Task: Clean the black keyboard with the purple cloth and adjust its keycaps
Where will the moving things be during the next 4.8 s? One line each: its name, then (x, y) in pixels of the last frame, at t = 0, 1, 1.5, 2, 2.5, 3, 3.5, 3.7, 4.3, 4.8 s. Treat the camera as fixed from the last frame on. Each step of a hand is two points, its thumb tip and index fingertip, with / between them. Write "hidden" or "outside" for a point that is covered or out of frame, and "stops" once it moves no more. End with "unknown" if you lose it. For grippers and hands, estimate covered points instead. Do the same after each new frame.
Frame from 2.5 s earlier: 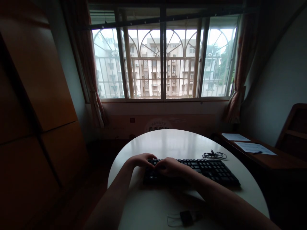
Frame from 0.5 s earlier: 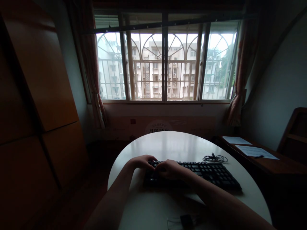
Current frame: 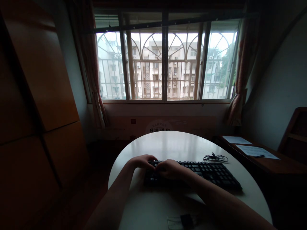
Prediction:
small purple cloth: (155, 171) (155, 172) (154, 174) (161, 172) (157, 173) (158, 173) (158, 173) (158, 173) (164, 172) (163, 173)
right hand: (160, 174)/(154, 171) (161, 174)/(155, 172) (162, 174)/(156, 173) (166, 174)/(160, 174) (162, 175)/(157, 175) (160, 174)/(160, 176) (161, 174)/(160, 176) (161, 174)/(160, 176) (167, 173)/(163, 174) (165, 175)/(163, 176)

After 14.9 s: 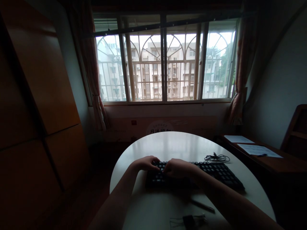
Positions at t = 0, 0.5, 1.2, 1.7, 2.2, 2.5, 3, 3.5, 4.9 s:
right hand: (167, 175)/(163, 175) (167, 175)/(164, 176) (170, 175)/(163, 176) (173, 173)/(169, 175) stops

